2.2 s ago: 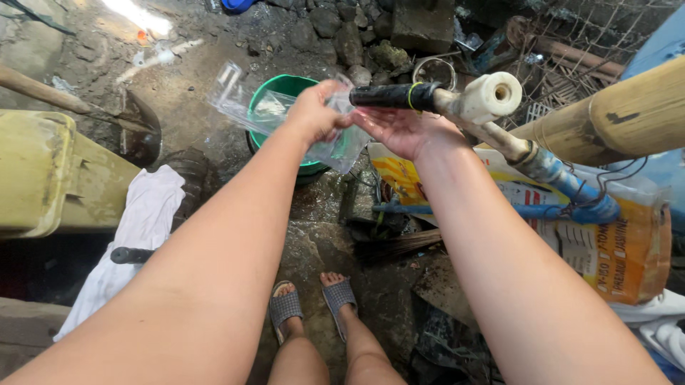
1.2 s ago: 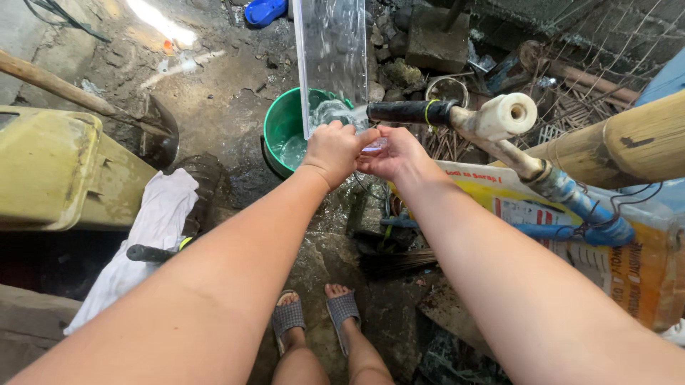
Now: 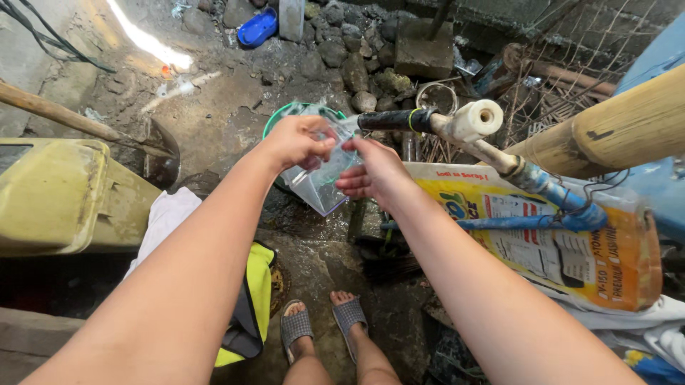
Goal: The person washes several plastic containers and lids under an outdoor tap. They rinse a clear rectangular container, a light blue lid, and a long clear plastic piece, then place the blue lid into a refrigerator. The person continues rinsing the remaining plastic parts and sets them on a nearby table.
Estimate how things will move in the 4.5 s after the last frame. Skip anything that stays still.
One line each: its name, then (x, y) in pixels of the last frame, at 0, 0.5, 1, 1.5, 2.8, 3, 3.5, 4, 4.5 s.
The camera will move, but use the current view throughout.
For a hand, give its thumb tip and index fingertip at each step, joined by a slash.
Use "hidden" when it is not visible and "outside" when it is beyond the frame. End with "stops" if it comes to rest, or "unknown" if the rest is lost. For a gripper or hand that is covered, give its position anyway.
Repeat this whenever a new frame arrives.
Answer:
long clear plastic fridge door bin: (321, 160) (283, 148) (250, 151) (193, 125) outside (371, 356) (320, 324) (248, 302) (215, 265)
white tap handle: (479, 118) (479, 118) (479, 118) (477, 120) (542, 267) (542, 267) (542, 267) (494, 185) (482, 173)
left hand: (333, 146)/(336, 140) (156, 134)/(203, 160) (159, 195)/(215, 184) (77, 148)/(167, 165) outside outside (331, 256)/(312, 247) (342, 257)/(336, 247) (310, 257)/(304, 246)
right hand: (358, 142)/(345, 149) (376, 160)/(369, 150) (466, 178)/(469, 159) (482, 150)/(464, 122) (450, 317)/(362, 328) (412, 320)/(355, 318) (319, 345)/(326, 297) (448, 137)/(467, 115) (447, 150)/(449, 121)

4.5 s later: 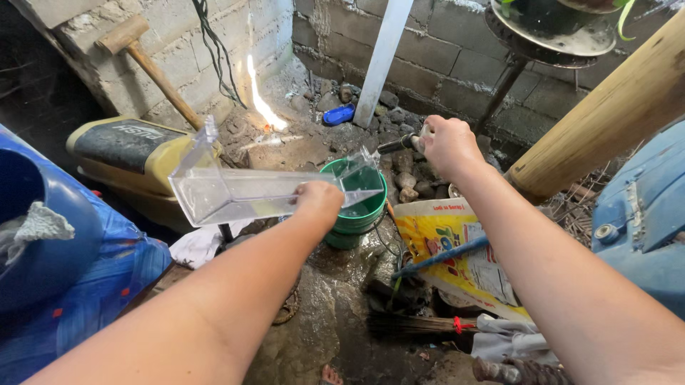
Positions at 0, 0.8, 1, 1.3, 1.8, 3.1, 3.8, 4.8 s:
long clear plastic fridge door bin: (268, 187) (259, 191) (264, 189) (262, 185) (261, 173) (264, 171) (273, 76) (323, 269)
white tap handle: (426, 132) (431, 131) (430, 132) (428, 130) (425, 129) (423, 125) (407, 143) (407, 143)
left hand: (325, 206)/(324, 200) (268, 198)/(274, 196) (264, 194)/(275, 193) (259, 194)/(270, 193) (267, 192)/(277, 191) (264, 166)/(271, 164) (253, 105)/(251, 91) (295, 226)/(311, 238)
right hand: (422, 139)/(427, 125) (424, 139)/(430, 124) (421, 139)/(428, 125) (423, 135)/(427, 123) (424, 136)/(428, 119) (408, 126)/(435, 130) (372, 209)/(398, 194) outside

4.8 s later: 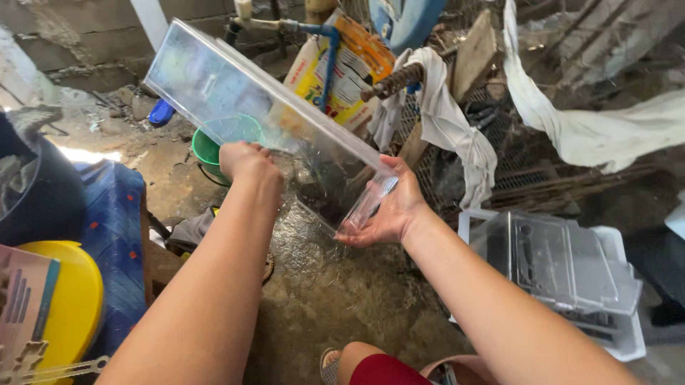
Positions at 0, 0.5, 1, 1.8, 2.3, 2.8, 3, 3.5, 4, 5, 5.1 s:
long clear plastic fridge door bin: (273, 126) (341, 176) (432, 194) (662, 284) (620, 264) (597, 247) (598, 246) (600, 238) (606, 234) (594, 229) (572, 227)
left hand: (231, 142)/(250, 142) (260, 153)/(310, 136) (355, 176)/(394, 180) (549, 262)/(526, 251) (533, 264)/(525, 225) (540, 266)/(534, 230) (540, 263)/(534, 227) (531, 246)/(515, 205) (531, 235)/(497, 205) (523, 233)/(493, 199) (520, 232)/(492, 198)
right hand: (389, 158)/(359, 190) (473, 228)/(500, 158) (599, 290)/(607, 240) outside/(645, 362) (680, 355)/(624, 344) (651, 336)/(591, 338) (661, 338)/(603, 333) (660, 338)/(609, 336) (660, 320)/(619, 325) (630, 300)/(636, 341) (604, 294)/(638, 328)

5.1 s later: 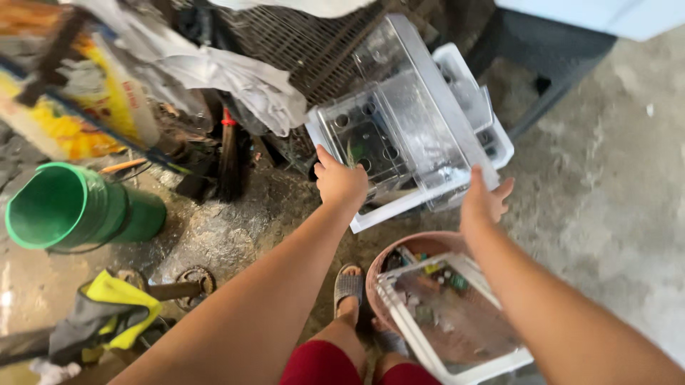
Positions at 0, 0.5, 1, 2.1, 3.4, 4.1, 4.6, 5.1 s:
left hand: (358, 165)/(314, 145) (162, 239)/(168, 234) unknown
right hand: (470, 166)/(514, 175) (208, 229)/(198, 205) unknown

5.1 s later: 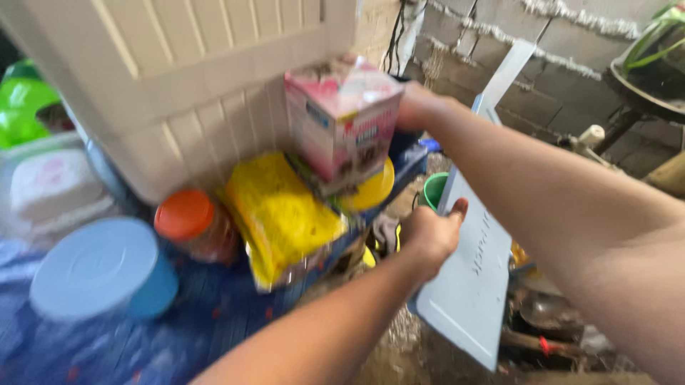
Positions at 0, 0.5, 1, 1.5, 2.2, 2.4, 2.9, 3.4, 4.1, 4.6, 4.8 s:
light blue Cool Pack lid: (473, 241) (495, 213) (531, 190) (531, 186) (512, 177) (514, 181) (527, 206) (491, 170) (493, 157) (516, 172) (523, 188)
grey scrubbing cloth: hidden (500, 61) (512, 127) (527, 124) (474, 182) (542, 165) (493, 102) (466, 177) (520, 196) (589, 198) (581, 199)
left hand: (469, 202)/(442, 230) (473, 176)/(458, 213) (491, 157)/(485, 194) (492, 160)/(485, 201) (468, 158)/(471, 195) (477, 160)/(475, 202) (490, 174)/(477, 215) (456, 155)/(454, 192) (458, 146)/(459, 179) (484, 168)/(442, 164) (538, 232)/(509, 193)
right hand: (372, 120)/(373, 105) (558, 28)/(540, 33) (517, 125)/(521, 131) (534, 107)/(531, 115) (498, 202)/(492, 185) (545, 162)/(541, 151) (507, 106)/(505, 96) (478, 211)/(477, 194) (531, 209)/(531, 193) (571, 187)/(549, 187) (561, 184)/(544, 191)

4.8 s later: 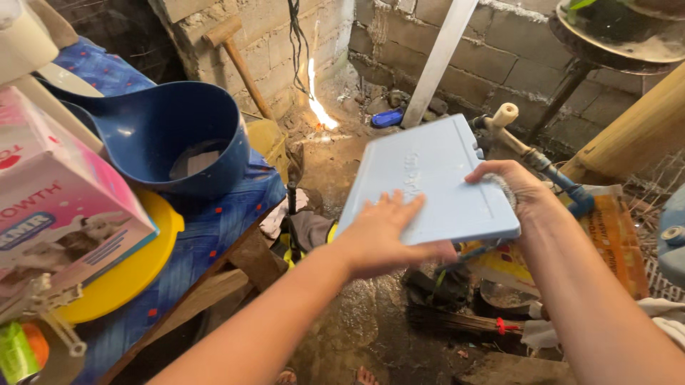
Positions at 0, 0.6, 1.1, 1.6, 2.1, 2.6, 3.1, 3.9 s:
light blue Cool Pack lid: (428, 184) (414, 202) (383, 165) (376, 164) (361, 197) (344, 191) (329, 232) (387, 194)
grey scrubbing cloth: (501, 187) (408, 106) (415, 169) (443, 180) (363, 116) (342, 164) (244, 114) (184, 156)
left hand: (438, 246)/(413, 192) (400, 179)/(400, 186) (346, 130)/(362, 153) (324, 120)/(344, 139) (318, 156)/(333, 183) (319, 162)/(333, 182) (311, 186)/(317, 192) (393, 165)/(377, 174)
right hand: (471, 176)/(460, 181) (409, 114)/(411, 95) (410, 171)/(411, 155) (440, 180)/(441, 175) (373, 137)/(371, 122) (348, 177)/(339, 177) (204, 69)/(214, 81) (484, 118)/(513, 125)

